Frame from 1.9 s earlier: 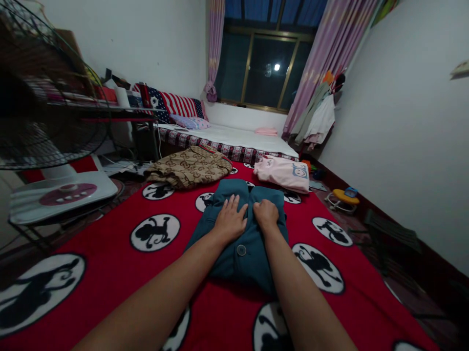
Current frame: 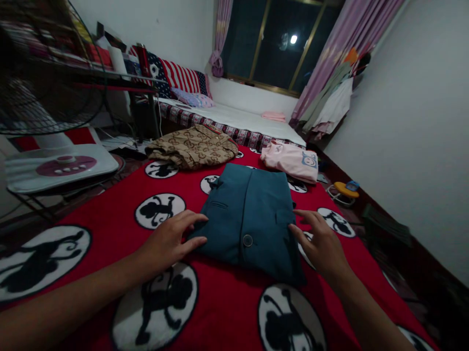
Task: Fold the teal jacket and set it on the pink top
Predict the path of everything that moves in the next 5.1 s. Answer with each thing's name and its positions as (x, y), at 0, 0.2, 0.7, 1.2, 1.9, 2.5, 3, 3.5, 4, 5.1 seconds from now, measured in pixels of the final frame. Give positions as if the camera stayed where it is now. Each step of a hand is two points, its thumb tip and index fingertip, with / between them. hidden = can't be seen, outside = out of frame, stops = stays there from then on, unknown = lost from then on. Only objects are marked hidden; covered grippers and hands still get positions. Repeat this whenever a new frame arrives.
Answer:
teal jacket: (248, 219) (250, 220) (251, 223) (248, 231) (246, 230) (247, 231) (243, 228) (244, 232) (246, 231) (248, 221)
left hand: (205, 237)/(208, 222) (212, 233)/(211, 217) (210, 228)/(211, 217) (229, 198)/(231, 192) (242, 188)/(240, 185) (259, 207)/(265, 204) (239, 185)/(245, 186) (252, 201)/(251, 188) (233, 186)/(224, 172) (235, 178)/(236, 173)
right hand: (291, 224)/(291, 213) (291, 237)/(291, 222) (298, 233)/(296, 217) (278, 203)/(278, 191) (266, 188)/(266, 186) (285, 184)/(285, 186) (262, 173)/(263, 172) (253, 190)/(249, 183) (271, 197)/(286, 190) (272, 190)/(270, 185)

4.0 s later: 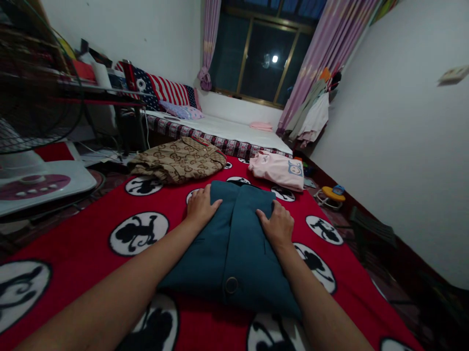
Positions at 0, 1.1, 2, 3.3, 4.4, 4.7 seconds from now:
teal jacket: (236, 246) (238, 234) (236, 237) (234, 242) stops
left hand: (220, 199)/(211, 185) (223, 191)/(224, 185) (220, 300)/(240, 269) (253, 212)/(259, 211) (257, 216)/(269, 196) (264, 225)/(272, 198)
right hand: (259, 209)/(274, 201) (260, 200)/(258, 196) (238, 309)/(236, 278) (290, 215)/(290, 206) (265, 197)/(260, 192) (270, 203)/(270, 194)

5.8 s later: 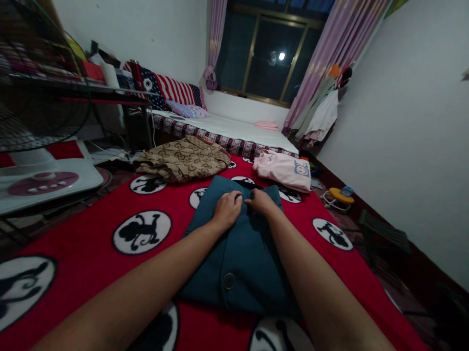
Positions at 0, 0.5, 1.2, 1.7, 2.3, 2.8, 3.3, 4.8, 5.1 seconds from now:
teal jacket: (238, 245) (239, 245) (237, 246) (236, 246) (236, 246) (238, 245) (241, 242) (252, 242) (258, 244)
left hand: (241, 198)/(243, 194) (243, 199)/(244, 195) (232, 203)/(239, 187) (233, 200)/(240, 194) (229, 197)/(232, 183) (245, 200)/(251, 194) (211, 289)/(231, 270) (224, 287)/(237, 272) (238, 304)/(251, 277)
right hand: (246, 200)/(250, 193) (247, 202)/(252, 195) (253, 189)/(255, 185) (248, 190)/(248, 187) (255, 188)/(255, 192) (239, 214)/(237, 208) (289, 313)/(273, 286) (203, 213)/(214, 197) (226, 205)/(227, 194)

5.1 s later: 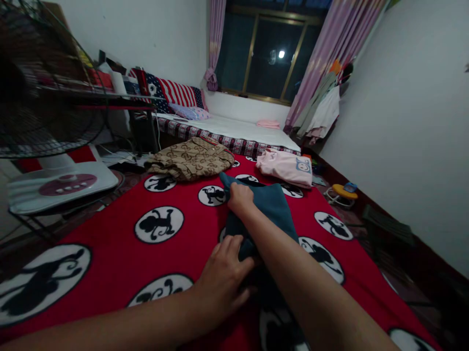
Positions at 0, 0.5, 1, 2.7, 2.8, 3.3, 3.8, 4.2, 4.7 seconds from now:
teal jacket: (262, 234) (245, 202) (266, 230) (272, 227) (272, 225) (267, 218) (269, 228) (269, 232) (265, 236)
left hand: (247, 284)/(257, 262) (250, 251)/(264, 256) (299, 324)/(313, 329) (231, 186)/(227, 184) (227, 198)/(224, 197) (231, 236)/(227, 246) (222, 244)/(214, 253) (254, 219)/(251, 215) (257, 208)/(264, 212)
right hand: (232, 201)/(233, 191) (251, 169)/(251, 162) (304, 207)/(306, 204) (303, 208)/(305, 197) (310, 228)/(308, 220) (318, 259)/(311, 258) (275, 257)/(264, 249) (273, 279)/(261, 279) (277, 224)/(270, 206)

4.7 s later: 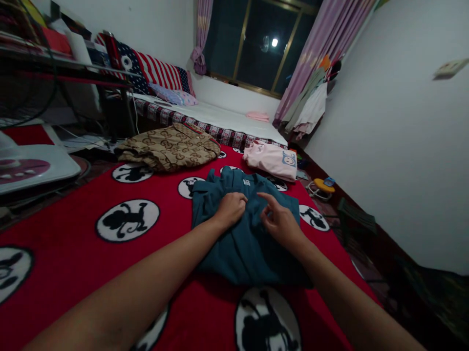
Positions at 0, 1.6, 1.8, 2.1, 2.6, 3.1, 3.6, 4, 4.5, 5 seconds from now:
teal jacket: (248, 230) (240, 223) (244, 226) (246, 231) (248, 230) stops
right hand: (260, 218)/(254, 199) (271, 213)/(269, 199) (262, 218)/(258, 208) (259, 208)/(258, 210) (236, 195)/(239, 194) (254, 191)/(254, 189) (260, 189)/(262, 187) (259, 189)/(262, 186) (249, 189)/(250, 186) (258, 190)/(260, 189)

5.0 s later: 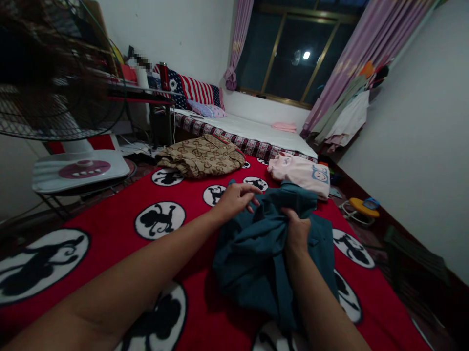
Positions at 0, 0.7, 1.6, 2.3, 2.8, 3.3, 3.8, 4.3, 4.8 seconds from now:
teal jacket: (273, 252) (277, 250) (290, 244) (279, 248) (274, 255) (271, 255) (276, 259) (270, 257) (282, 256)
left hand: (253, 198)/(261, 192) (248, 193)/(254, 196) (259, 245)/(264, 231) (251, 313)/(245, 303) (234, 270)/(217, 281) (263, 193)/(250, 196) (287, 244)/(295, 231) (241, 211)/(236, 188) (265, 197)/(261, 182)
right hand: (285, 206)/(287, 205) (304, 214)/(310, 210) (327, 213)/(342, 212) (263, 206)/(282, 197) (298, 235)/(297, 226) (299, 223)/(310, 209) (301, 225)/(305, 214) (299, 224)/(305, 213) (330, 228)/(339, 215)

